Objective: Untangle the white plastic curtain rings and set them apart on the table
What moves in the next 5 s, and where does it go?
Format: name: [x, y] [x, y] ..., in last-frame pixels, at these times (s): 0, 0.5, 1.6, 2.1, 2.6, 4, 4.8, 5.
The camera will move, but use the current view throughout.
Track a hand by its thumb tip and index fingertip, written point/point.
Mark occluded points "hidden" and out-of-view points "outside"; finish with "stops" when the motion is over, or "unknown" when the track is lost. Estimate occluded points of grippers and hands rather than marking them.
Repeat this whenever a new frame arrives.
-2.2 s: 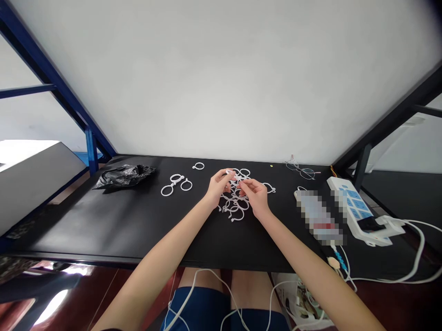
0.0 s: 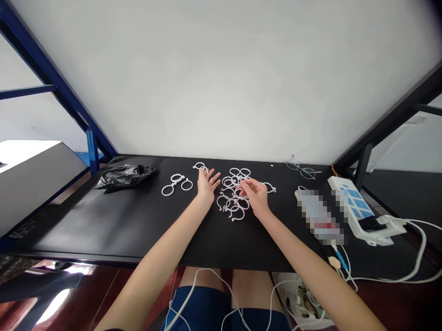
white plastic curtain ring: [204, 172] [197, 174] [194, 176] stops
white plastic curtain ring: [224, 201] [224, 201] [225, 200] [229, 193] [237, 185] [243, 184] [240, 180] [239, 180]
left hand: [204, 168]/[209, 167] [203, 168]/[201, 168] [204, 169]/[203, 167] [209, 170]/[210, 170] [238, 175]/[236, 180] [247, 190]/[247, 193] [243, 183]/[240, 189] [244, 183]/[240, 190]
right hand: [241, 182]/[240, 185] [226, 198]/[226, 195] [229, 196]/[227, 199] [232, 191]/[230, 192] [241, 183]/[242, 183] [244, 181]/[245, 182] [240, 186]/[242, 175] [239, 187]/[241, 174]

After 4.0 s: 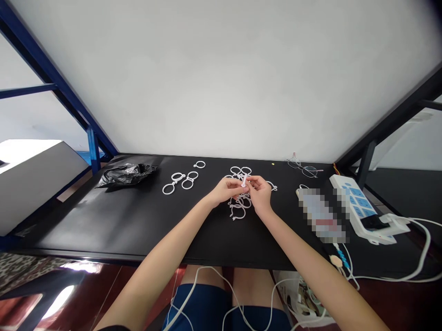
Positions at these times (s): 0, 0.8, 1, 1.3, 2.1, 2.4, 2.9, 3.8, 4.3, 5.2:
left hand: [249, 189]/[248, 191] [245, 182]/[241, 188] [245, 181]/[241, 188] [244, 181]/[242, 189] [245, 182]/[245, 188] [244, 179]/[244, 187] [241, 174]/[240, 189] [242, 175]/[237, 189] [239, 172]/[236, 185] [242, 178]/[244, 182]
right hand: [245, 180]/[246, 181] [242, 185]/[243, 174] [240, 185]/[242, 172] [238, 186]/[241, 173] [239, 186]/[241, 174] [238, 186]/[241, 175] [237, 186]/[241, 175] [237, 186]/[240, 178] [237, 185]/[242, 178] [234, 188]/[239, 183]

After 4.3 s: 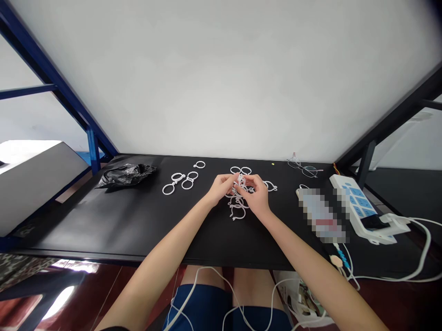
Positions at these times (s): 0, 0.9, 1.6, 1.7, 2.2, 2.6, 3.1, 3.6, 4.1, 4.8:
white plastic curtain ring: [240, 181] [236, 181] [236, 181] [236, 181] [235, 180] [236, 179] [225, 173] [202, 166] [198, 171] [197, 173]
left hand: [239, 172]/[236, 185] [242, 179]/[244, 182] [242, 178]/[243, 182] [242, 178]/[243, 182] [241, 178]/[241, 179] [242, 179]/[243, 181] [231, 169]/[231, 169] [210, 163]/[203, 160] [204, 167]/[199, 165] [198, 168]/[194, 167]
right hand: [237, 186]/[241, 178] [234, 188]/[239, 184] [233, 189]/[239, 184] [233, 189]/[239, 184] [235, 186]/[238, 181] [234, 187]/[237, 181] [233, 187]/[235, 182] [236, 186]/[236, 186] [237, 186]/[236, 187] [234, 190]/[234, 189]

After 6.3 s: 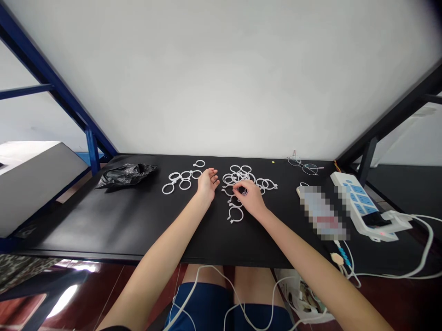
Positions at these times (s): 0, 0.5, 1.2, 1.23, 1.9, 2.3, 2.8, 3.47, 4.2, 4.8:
white plastic curtain ring: [238, 190] [238, 189] [235, 183] [235, 183] [235, 182] [237, 180] [241, 183] [242, 183] stops
left hand: [213, 171]/[212, 169] [215, 172]/[214, 170] [224, 174]/[225, 172] [224, 174]/[225, 172] [225, 175]/[226, 172] [231, 176]/[232, 174] [242, 179]/[235, 176] [241, 180]/[236, 178] stops
right hand: [235, 189]/[233, 190] [237, 188]/[234, 190] [239, 183]/[237, 182] [239, 183]/[237, 182] [241, 183]/[240, 182] [244, 180]/[249, 173] [247, 178]/[252, 170] [246, 179]/[251, 172] [245, 179]/[250, 172] [245, 176]/[247, 174]

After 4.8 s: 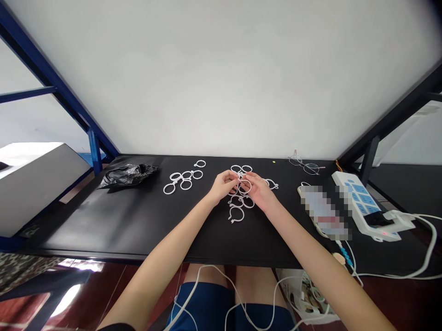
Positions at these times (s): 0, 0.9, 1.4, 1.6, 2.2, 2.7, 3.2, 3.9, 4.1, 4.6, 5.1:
left hand: [242, 180]/[238, 179] [240, 179]/[236, 178] [242, 179]/[238, 179] [243, 180]/[238, 180] [244, 181]/[239, 180] [243, 181]/[240, 180] [244, 178]/[241, 179] [249, 190]/[244, 184] [248, 190]/[244, 183] [248, 187]/[242, 184] [247, 183]/[243, 183]

